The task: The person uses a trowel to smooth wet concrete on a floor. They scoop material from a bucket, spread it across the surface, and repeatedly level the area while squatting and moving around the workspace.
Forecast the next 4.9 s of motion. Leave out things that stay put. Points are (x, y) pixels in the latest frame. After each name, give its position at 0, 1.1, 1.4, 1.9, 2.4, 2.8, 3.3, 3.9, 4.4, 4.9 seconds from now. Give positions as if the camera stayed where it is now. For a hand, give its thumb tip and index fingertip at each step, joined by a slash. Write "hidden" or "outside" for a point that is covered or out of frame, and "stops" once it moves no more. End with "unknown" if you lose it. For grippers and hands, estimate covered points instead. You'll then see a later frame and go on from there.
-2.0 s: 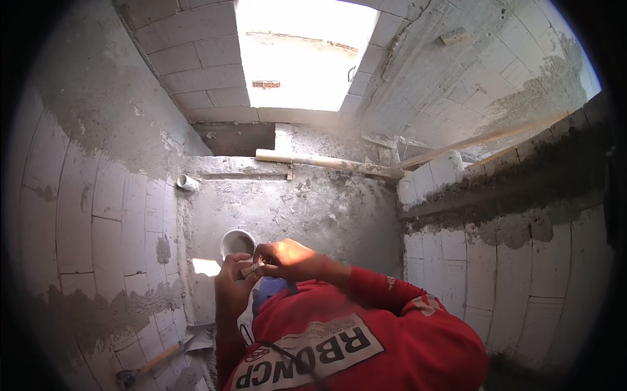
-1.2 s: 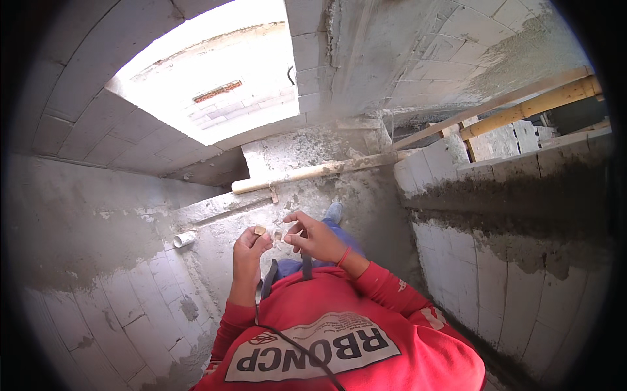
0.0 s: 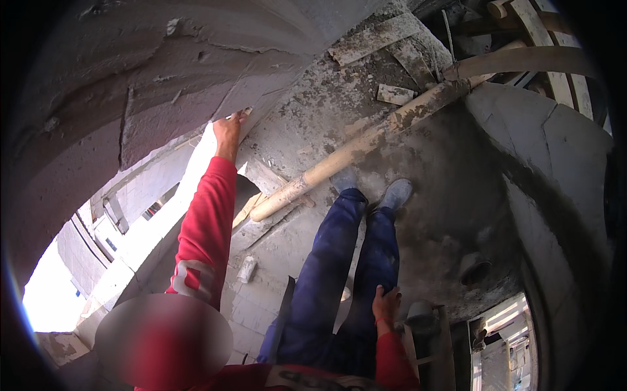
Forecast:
bundle of wooden offcuts: (394, 64) (394, 64) (403, 83) (407, 71) (389, 78) (374, 48) (389, 72) (378, 87) (329, 169) (458, 165)
left hand: (238, 111)/(239, 113) (373, 112)/(373, 92) (381, 99)/(391, 83) (391, 66)/(411, 51) (368, 88)/(363, 66) (366, 55)/(349, 28) (371, 84)/(376, 52) (366, 117)/(350, 92) (330, 203)/(305, 189) (385, 224)/(369, 198)
right hand: (379, 286)/(395, 288) (379, 273)/(399, 259) (381, 272)/(400, 258) (389, 270)/(405, 258) (388, 272)/(401, 261) (391, 268)/(400, 260) (389, 269)/(399, 259) (384, 272)/(397, 260) (397, 264)/(413, 253) (383, 228)/(399, 187)

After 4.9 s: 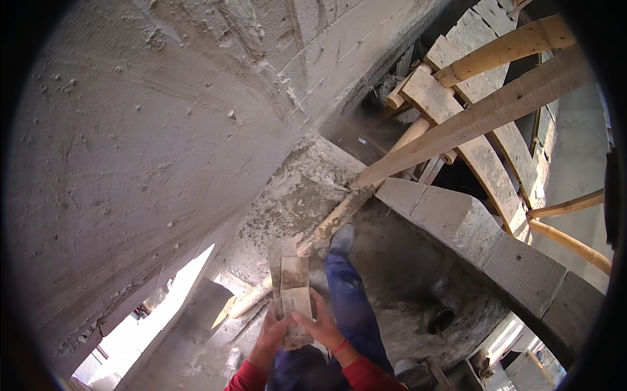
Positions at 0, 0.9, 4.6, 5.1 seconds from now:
bundle of wooden offcuts: (292, 288) (320, 262) hidden hidden
left hand: (296, 312)/(290, 298) (308, 293)/(305, 286) unknown
right hand: (293, 315)/(310, 288) (337, 273)/(337, 252) (262, 339)/(264, 329) (292, 355)/(287, 337)

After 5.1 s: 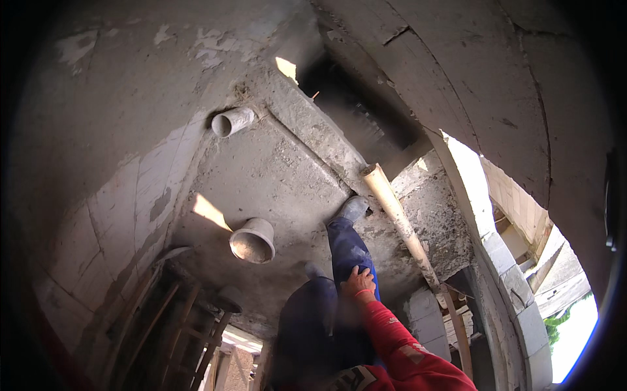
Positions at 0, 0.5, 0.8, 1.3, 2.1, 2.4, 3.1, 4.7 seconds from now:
right hand: (342, 284)/(358, 267) (376, 295)/(381, 273) (391, 272)/(392, 264) (340, 286)/(343, 280) (213, 324)/(214, 319) (247, 337)/(247, 332) (290, 310)/(290, 309) (293, 323)/(290, 321)

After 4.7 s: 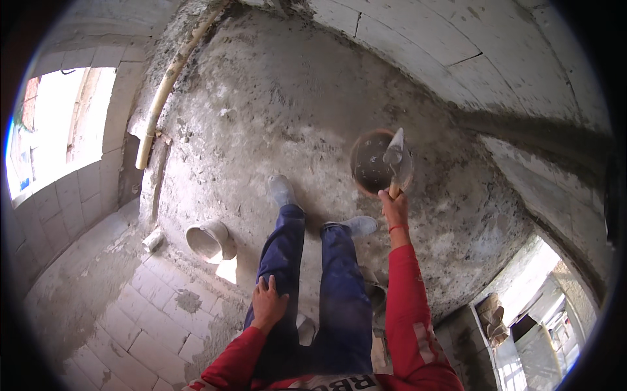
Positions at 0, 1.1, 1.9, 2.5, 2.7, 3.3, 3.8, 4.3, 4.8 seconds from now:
wooden-handled trowel: (395, 161) (395, 182) (391, 189) (260, 207) (264, 203) (239, 183) (213, 176) (222, 171) (215, 172)
left hand: (287, 295)/(269, 275) (285, 284)/(274, 269) (273, 301)/(265, 295) (256, 305)/(251, 301) (253, 303)/(249, 300) (243, 297)/(240, 294) (237, 294)/(236, 292) (232, 290)/(234, 289) (230, 288)/(234, 287)
right hand: (380, 190)/(383, 196) (402, 214)/(406, 212) (395, 219)/(407, 205) (277, 206)/(281, 200) (276, 209)/(281, 202) (253, 191)/(257, 185) (226, 181)/(231, 175) (233, 179)/(238, 174) (226, 177)/(231, 170)

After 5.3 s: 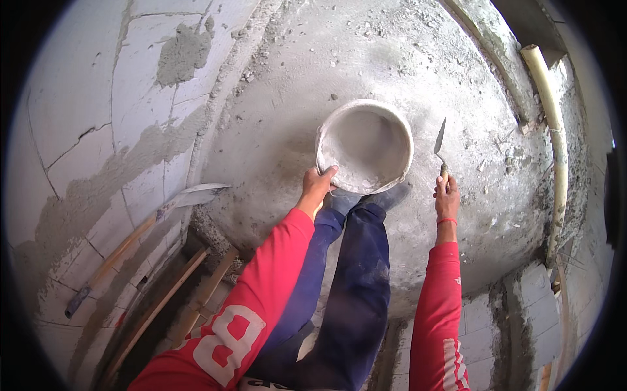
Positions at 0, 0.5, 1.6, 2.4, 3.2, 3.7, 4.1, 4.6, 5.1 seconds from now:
wooden-handled trowel: (440, 147) (338, 135) (283, 112) (268, 79) (342, 52) (410, 57) (299, 51) (268, 64) (277, 54)
white plastic bucket: (364, 147) (262, 202) (252, 207) stops
left hand: (337, 166)/(331, 166) (264, 230)/(264, 229) (280, 299)/(271, 285) (273, 282)/(265, 274) (280, 247)/(274, 241) (192, 214)/(189, 189) (229, 210)/(221, 176) (222, 203)/(219, 177) (215, 200)/(212, 178)
right hand: (439, 175)/(441, 175) (354, 144)/(360, 137) (298, 131)/(299, 124) (292, 81)/(295, 75) (361, 70)/(367, 68) (424, 89)/(430, 87) (332, 61)/(336, 58) (295, 67)/(297, 65) (311, 59)/(312, 54)

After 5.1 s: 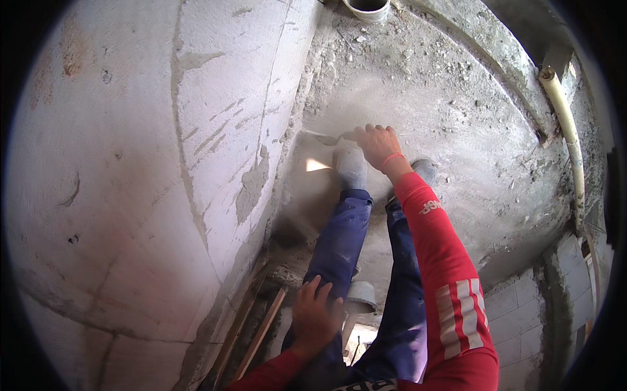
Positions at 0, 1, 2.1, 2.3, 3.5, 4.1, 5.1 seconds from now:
wooden-handled trowel: (328, 139) (328, 120) (393, 69) (367, 72) (434, 136) (442, 94) (461, 91)
metal nail: hidden hidden (432, 47) hidden hidden outside outside
left hand: (339, 301)/(330, 285) (336, 296)/(327, 280) (336, 294)/(328, 278) (337, 293)/(328, 278) (414, 39)/(423, 36) outside outside
right hand: (363, 139)/(361, 131) (372, 128)/(374, 121) (388, 103)/(397, 103) (375, 110)/(385, 108) (444, 168)/(449, 159) (429, 126)/(430, 124) (446, 119)/(448, 119)

